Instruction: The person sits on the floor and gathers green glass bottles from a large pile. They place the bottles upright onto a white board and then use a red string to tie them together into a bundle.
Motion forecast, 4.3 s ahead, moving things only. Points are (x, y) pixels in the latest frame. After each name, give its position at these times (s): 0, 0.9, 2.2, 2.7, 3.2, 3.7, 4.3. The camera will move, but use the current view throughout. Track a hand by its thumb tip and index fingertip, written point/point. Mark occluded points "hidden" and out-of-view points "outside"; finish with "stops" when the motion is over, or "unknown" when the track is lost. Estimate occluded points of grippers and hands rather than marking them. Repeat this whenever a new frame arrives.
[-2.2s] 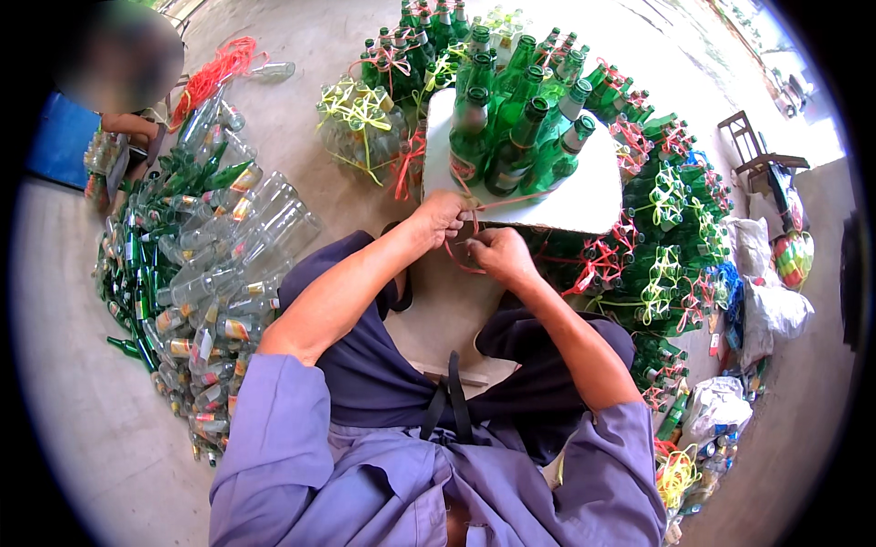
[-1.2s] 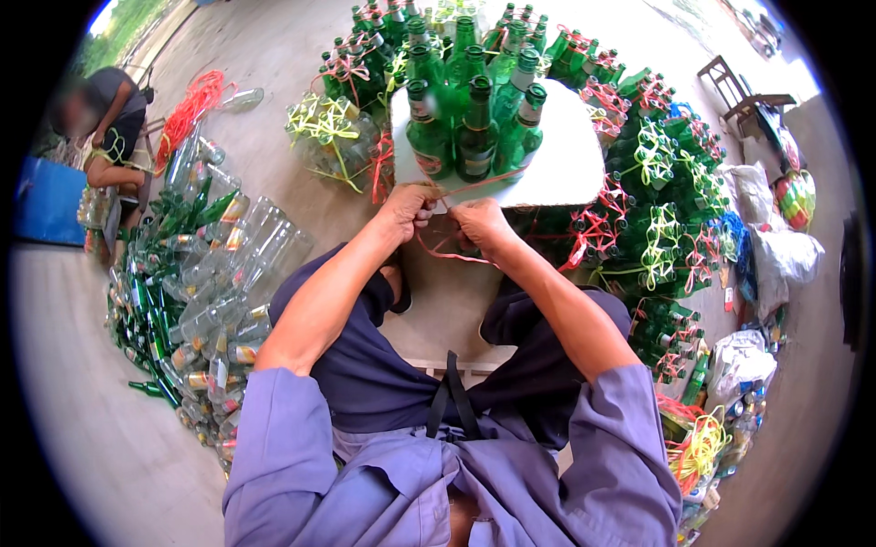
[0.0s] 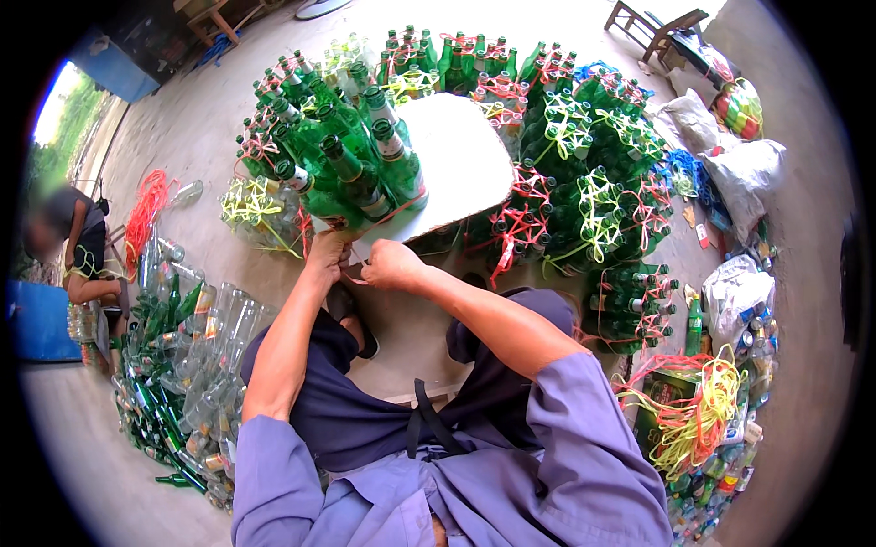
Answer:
bundle of green glass bottles: (356, 160) (355, 156) (366, 155) stops
left hand: (359, 231)/(345, 236) (350, 223)/(355, 224) (359, 232)/(356, 232) (363, 230)/(365, 237) (361, 234)/(367, 243) (361, 236)/(358, 245) (336, 219)/(328, 223)
right hand: (368, 269)/(383, 274) (374, 218)/(373, 226) (380, 203)/(376, 208) (373, 205)/(372, 212) (377, 220)/(375, 222) (363, 244)/(364, 250) (363, 243)/(369, 251)

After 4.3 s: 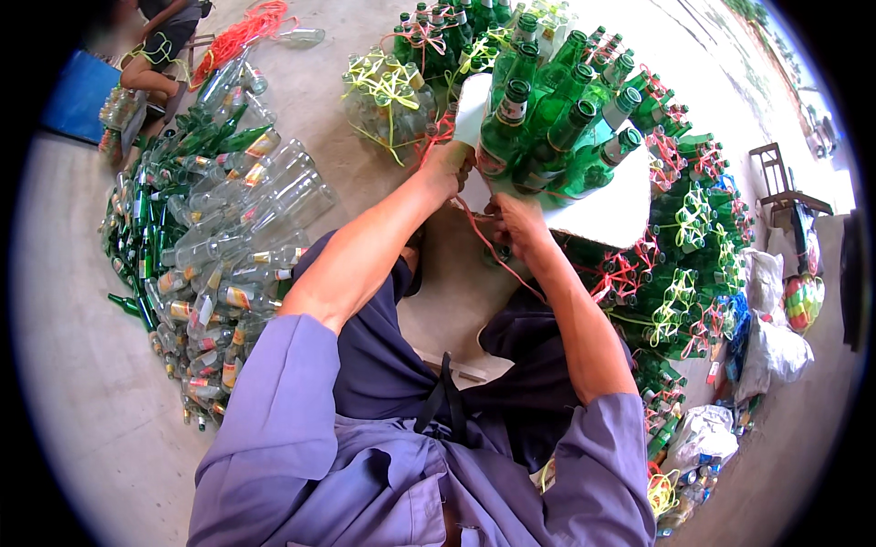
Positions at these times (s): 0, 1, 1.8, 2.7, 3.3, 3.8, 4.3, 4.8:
left hand: (473, 156)/(466, 155) (472, 145)/(465, 145) (465, 151)/(462, 150) (477, 176)/(480, 176) (485, 175)/(482, 177) (483, 176)/(479, 179) (481, 175)/(478, 177) (475, 178)/(474, 178)
right hand: (492, 198)/(491, 208) (514, 198)/(514, 207) (510, 198)/(509, 209) (478, 207)/(472, 222) (450, 215)/(447, 228) (494, 193)/(496, 201) (476, 187)/(476, 191) (484, 174)/(483, 176)

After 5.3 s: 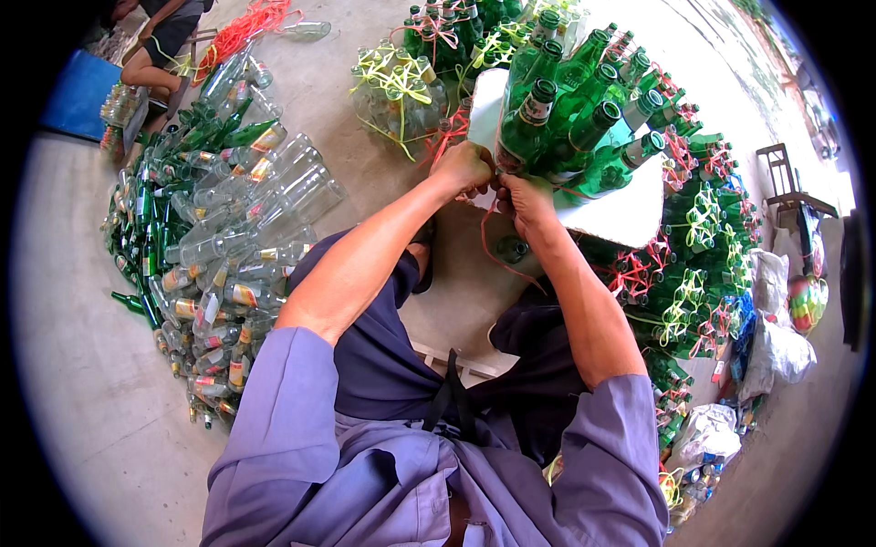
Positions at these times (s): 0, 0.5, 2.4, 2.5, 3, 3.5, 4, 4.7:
red plastic string: (493, 194) (494, 193) (490, 189) (490, 189) (493, 185) (494, 190) (495, 184) (504, 176)
left hand: (485, 176)/(492, 179) (488, 171)/(490, 171) (483, 167)/(487, 173) (482, 166)/(486, 171) (479, 156)/(484, 155) (478, 143)/(484, 140) (475, 141)/(479, 138) (474, 149)/(480, 148)
right hand: (499, 175)/(498, 174) (498, 175)/(496, 179) (498, 181)/(495, 185) (498, 180)/(495, 185) (502, 191)/(497, 197) (506, 199)/(507, 204) (505, 199)/(502, 206) (508, 212)/(505, 230)

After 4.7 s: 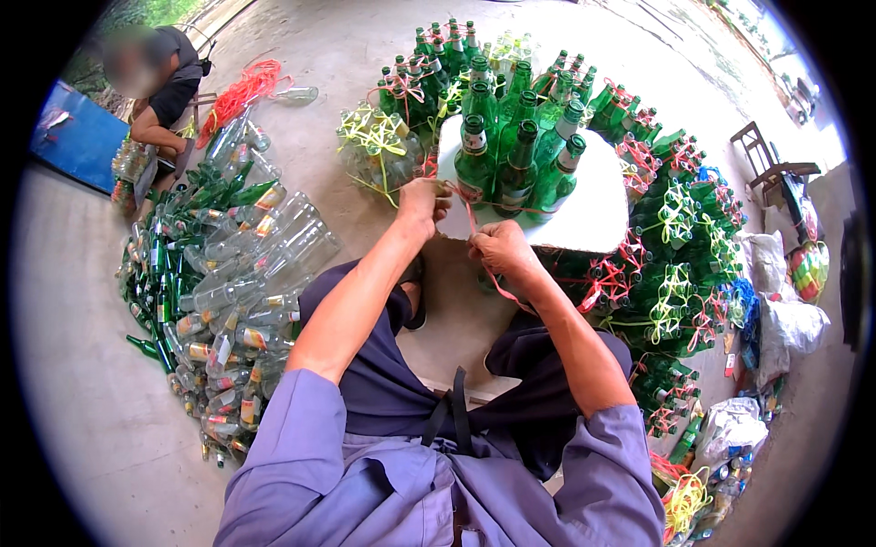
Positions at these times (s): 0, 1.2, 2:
red plastic string: (468, 208) (477, 178) (467, 157)
left hand: (441, 188)/(446, 187) (436, 143)/(448, 149) (466, 132)/(478, 120)
right hand: (473, 237)/(474, 254) (481, 188)/(479, 199) (465, 190)/(469, 202)

